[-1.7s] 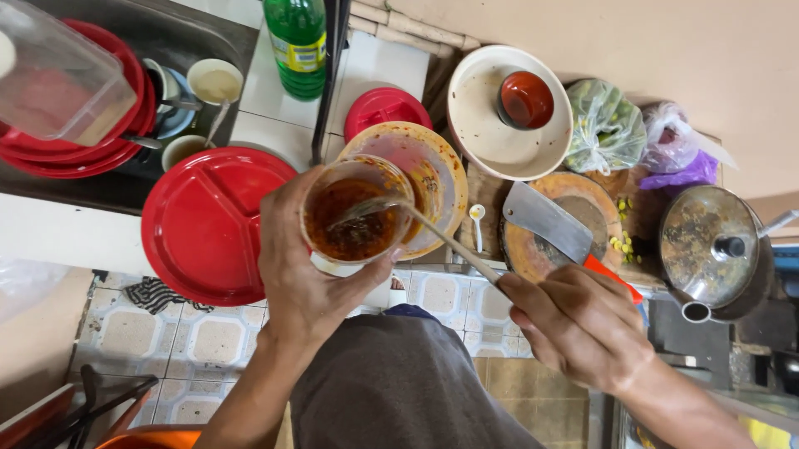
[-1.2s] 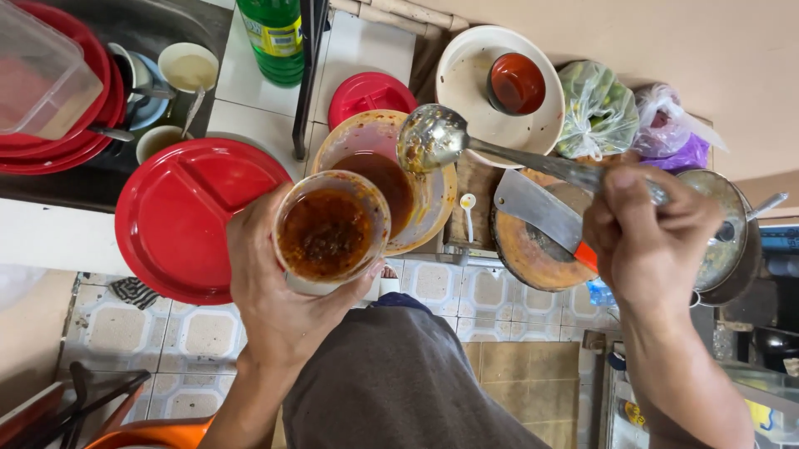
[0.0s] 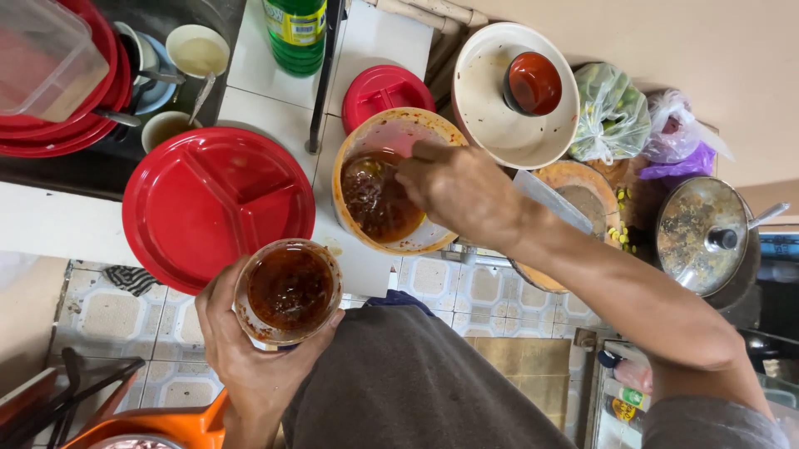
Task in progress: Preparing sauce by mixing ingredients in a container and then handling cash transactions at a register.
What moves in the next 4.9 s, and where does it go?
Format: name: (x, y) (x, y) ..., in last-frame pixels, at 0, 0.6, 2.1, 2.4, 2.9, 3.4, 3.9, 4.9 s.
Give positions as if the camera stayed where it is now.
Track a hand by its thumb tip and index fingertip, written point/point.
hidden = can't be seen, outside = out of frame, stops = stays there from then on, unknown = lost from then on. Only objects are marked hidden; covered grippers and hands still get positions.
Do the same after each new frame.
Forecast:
small plastic sauce cup: (288, 292) (300, 293) (402, 220) (391, 207) (371, 200) (341, 218) (310, 253) (319, 232)
long metal serving spoon: (390, 178) (393, 194) (571, 141) (469, 218) (473, 217) (545, 145) (371, 170) (493, 148)
left hand: (338, 301)/(242, 265) (349, 307)/(255, 265) (439, 243)/(376, 168) (428, 240)/(351, 165) (414, 233)/(328, 155) (391, 243)/(299, 174) (359, 278)/(261, 220) (366, 256)/(275, 194)
right hand: (409, 174)/(414, 187) (395, 178)/(418, 206) (677, 80)/(659, 88) (532, 294)/(544, 293) (544, 302)/(555, 274) (635, 147)/(611, 159) (399, 177)/(395, 185) (540, 129)/(566, 170)

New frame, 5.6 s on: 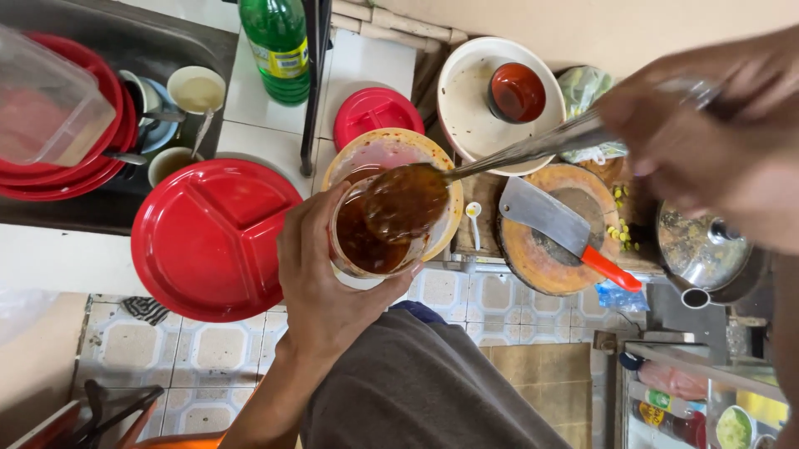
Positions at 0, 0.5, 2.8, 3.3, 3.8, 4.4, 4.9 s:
small plastic sauce cup: (373, 233) (350, 230) hidden hidden hidden (318, 269) (342, 268)
long metal serving spoon: (524, 151) (424, 254) hidden hidden hidden (499, 174) (534, 168)
left hand: (414, 254)/(339, 191) (396, 256)/(310, 191) unknown
right hand: (611, 98)/(610, 144) (500, 318)/(501, 293) unknown

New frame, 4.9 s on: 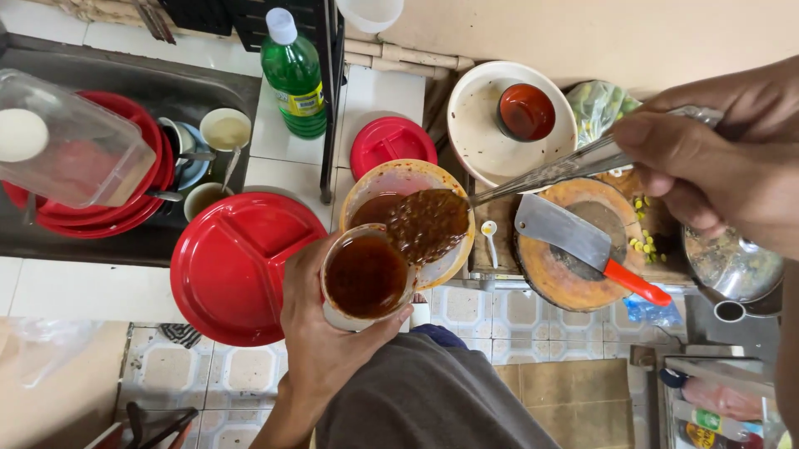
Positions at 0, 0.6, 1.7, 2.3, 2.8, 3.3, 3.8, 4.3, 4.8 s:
small plastic sauce cup: (367, 278) (362, 272) (324, 314) (304, 340) (311, 334) (303, 343) (314, 321) (331, 293) (359, 271)
long metal serving spoon: (543, 176) (428, 298) (418, 197) (384, 235) (382, 233) (381, 231) (424, 224) (505, 184) (545, 165)
left hand: (408, 304)/(338, 238) (405, 300)/(327, 236) (371, 333)/(286, 285) (348, 354)/(267, 315) (356, 349)/(281, 307) (349, 355)/(268, 316) (361, 335)/(275, 292) (375, 316)/(297, 258) (400, 296)/(323, 235)
right hand: (628, 126)/(610, 120) (497, 368)/(487, 336) (454, 206)/(441, 203) (393, 236)/(408, 248) (399, 221)/(404, 241) (385, 226)/(409, 244) (467, 196)/(476, 217) (565, 144)/(582, 182) (642, 102)/(645, 144)

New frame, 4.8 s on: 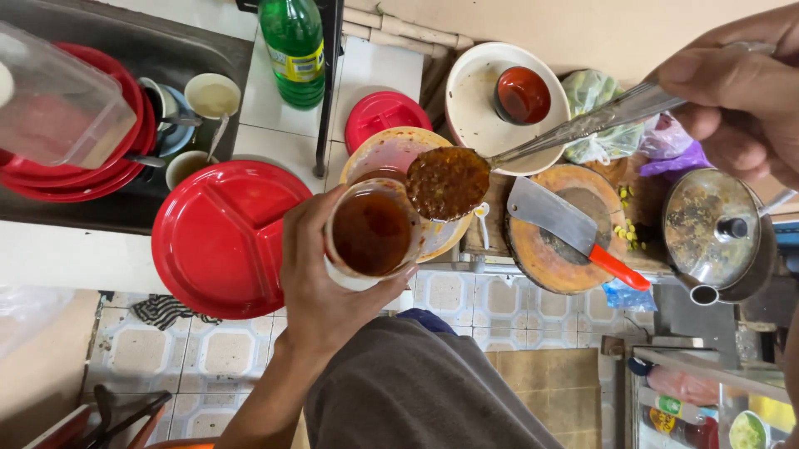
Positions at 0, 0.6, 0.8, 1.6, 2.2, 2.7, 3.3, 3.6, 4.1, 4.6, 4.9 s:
small plastic sauce cup: (372, 233) (379, 207) (368, 205) (364, 220) (301, 280) (307, 278) (333, 253) (363, 244) (384, 222) (368, 214) (366, 216)
long metal serving spoon: (562, 133) (441, 221) (484, 224) (517, 167) (387, 179) (411, 190) (511, 143) (574, 121) (488, 174) (467, 220) (475, 216)
left hand: (410, 261)/(338, 194) (422, 238)/(358, 169) (427, 236)/(372, 160) (401, 242)/(327, 181) (349, 295)/(262, 247) (351, 293)/(264, 244) (381, 275)/(302, 216) (407, 271)/(331, 201) (424, 256)/(355, 180) (408, 248)/(332, 171) (413, 250)/(334, 172)
right hand: (664, 70)/(664, 113) (526, 297)/(508, 277) (539, 290)/(542, 261) (604, 196)/(579, 200) (402, 198)/(402, 204) (438, 164)/(436, 187) (576, 103)/(590, 141) (675, 61)/(679, 85) (567, 174)/(561, 194) (576, 301)/(559, 261) (582, 283)/(556, 253)

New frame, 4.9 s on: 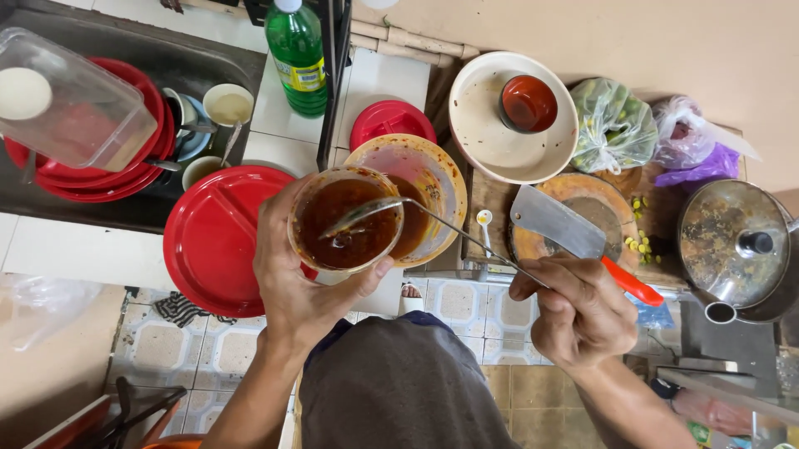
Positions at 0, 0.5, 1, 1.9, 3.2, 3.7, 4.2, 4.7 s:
small plastic sauce cup: (346, 223) (339, 225) (343, 228) (331, 307) (363, 289) (363, 289) hidden hidden
long metal serving spoon: (449, 226) (459, 215) (462, 206) (385, 179) (390, 177) hidden hidden hidden
left hand: (385, 258)/(308, 181) (380, 255)/(301, 187) (383, 255)/(307, 190) (359, 318)/(312, 280) (366, 325)/(321, 271) (254, 267)/(263, 267) unknown
right hand: (552, 297)/(532, 265) (565, 276)/(540, 248) (566, 258)/(541, 239) (406, 191)/(411, 205) (414, 195)/(410, 204) (387, 202)/(386, 196) unknown

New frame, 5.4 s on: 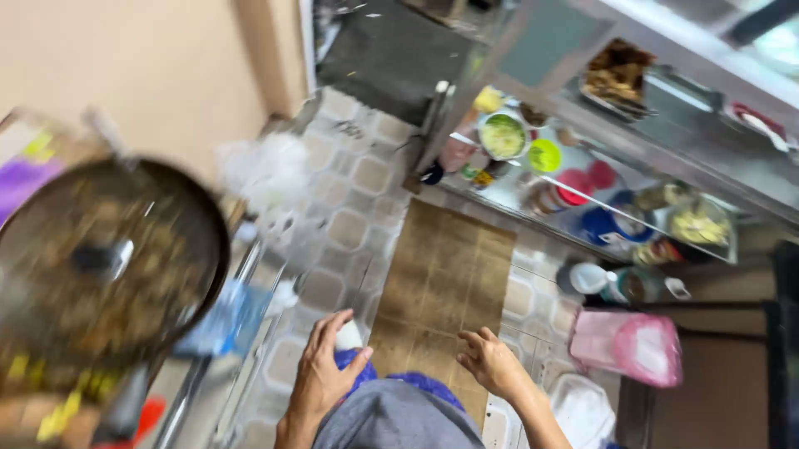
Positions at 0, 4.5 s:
left hand: (367, 352)/(349, 313) outside
right hand: (458, 359)/(458, 339) outside

